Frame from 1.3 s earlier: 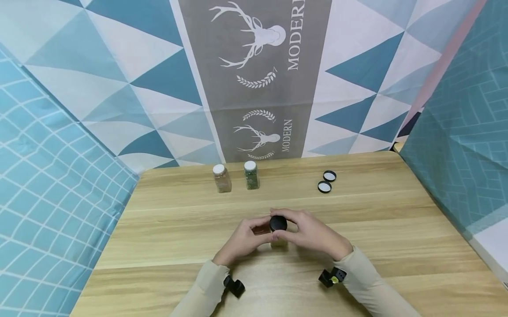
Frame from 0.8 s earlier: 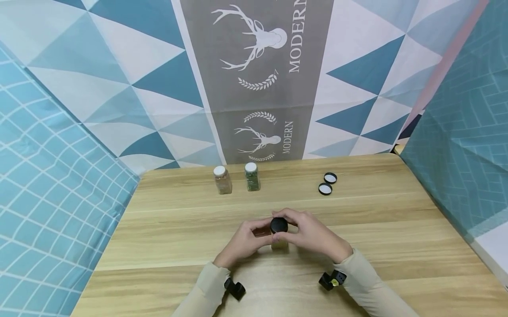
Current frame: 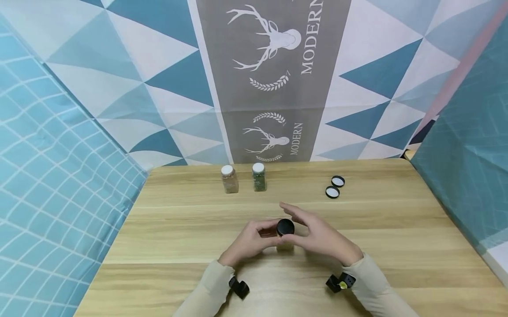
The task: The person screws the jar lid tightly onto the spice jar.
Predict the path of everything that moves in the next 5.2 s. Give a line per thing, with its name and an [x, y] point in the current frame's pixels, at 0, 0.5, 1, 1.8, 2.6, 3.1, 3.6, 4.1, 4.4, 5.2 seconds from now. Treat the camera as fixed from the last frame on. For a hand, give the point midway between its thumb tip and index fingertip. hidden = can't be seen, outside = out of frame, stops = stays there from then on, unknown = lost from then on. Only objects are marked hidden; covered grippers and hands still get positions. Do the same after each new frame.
right hand: [275, 222] [272, 226] [273, 229] [274, 231] stops

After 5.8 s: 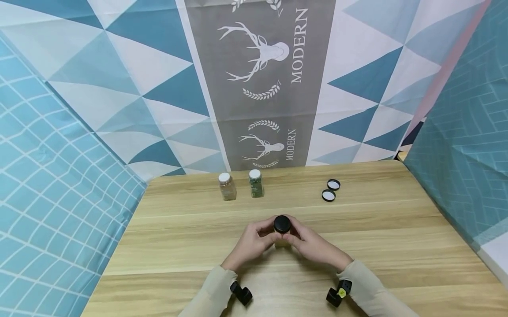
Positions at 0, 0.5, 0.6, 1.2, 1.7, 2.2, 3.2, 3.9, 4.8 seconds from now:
black screw lid: [282, 224] [282, 213] [282, 210] [283, 204] [284, 199] [284, 195] [285, 190] [285, 182] [286, 175]
glass jar of yellow spice: [283, 240] [283, 228] [282, 225] [284, 218] [284, 214] [284, 211] [285, 205] [285, 197] [287, 188]
left hand: [279, 227] [279, 216] [278, 214] [280, 206] [280, 202] [280, 198] [279, 194] [279, 186] [279, 178]
right hand: [276, 226] [278, 216] [278, 214] [280, 207] [281, 202] [281, 198] [283, 195] [284, 187] [286, 178]

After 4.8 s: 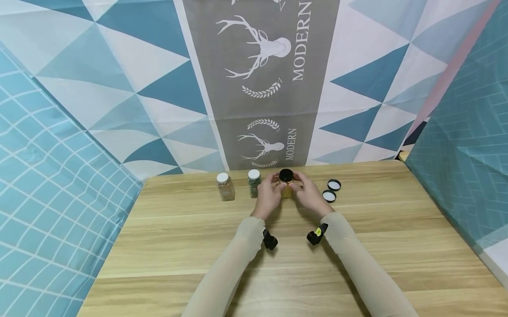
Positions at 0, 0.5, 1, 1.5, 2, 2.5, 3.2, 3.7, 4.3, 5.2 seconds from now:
left hand: [279, 178] [280, 176] [279, 179] [274, 197] [265, 207] [246, 208] [242, 196] [245, 189] [246, 180] [249, 178]
right hand: [286, 178] [286, 177] [286, 176] [290, 186] [293, 199] [300, 209] [285, 213] [272, 207] [265, 199] [265, 198]

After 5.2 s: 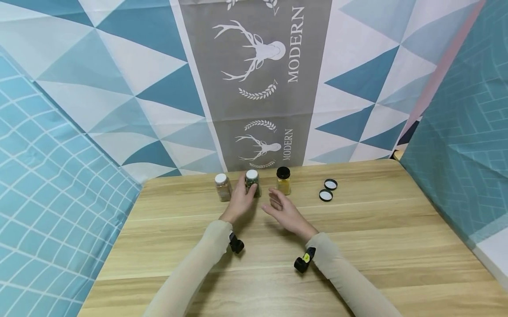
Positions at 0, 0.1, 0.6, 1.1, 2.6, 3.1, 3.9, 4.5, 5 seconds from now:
jar of green herbs with white top: [252, 183] [253, 184] [253, 186] [254, 191] [257, 206] [259, 212] [262, 216] [265, 220] [269, 224]
left hand: [246, 178] [246, 178] [245, 180] [247, 185] [251, 203] [253, 207] [256, 211] [259, 216] [263, 220]

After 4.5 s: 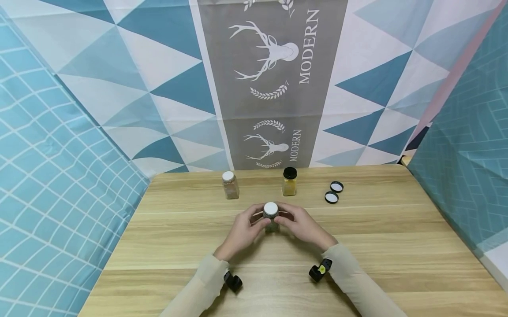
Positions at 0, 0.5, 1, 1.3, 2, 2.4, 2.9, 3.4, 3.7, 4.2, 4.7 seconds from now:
jar of green herbs with white top: [271, 218] [275, 222] [279, 227] stops
left hand: [265, 215] [269, 218] [273, 224] stops
right hand: [269, 212] [272, 217] [277, 225] [278, 227] [279, 229] [279, 228] [279, 228] [291, 211] [300, 196] [327, 185] [331, 189]

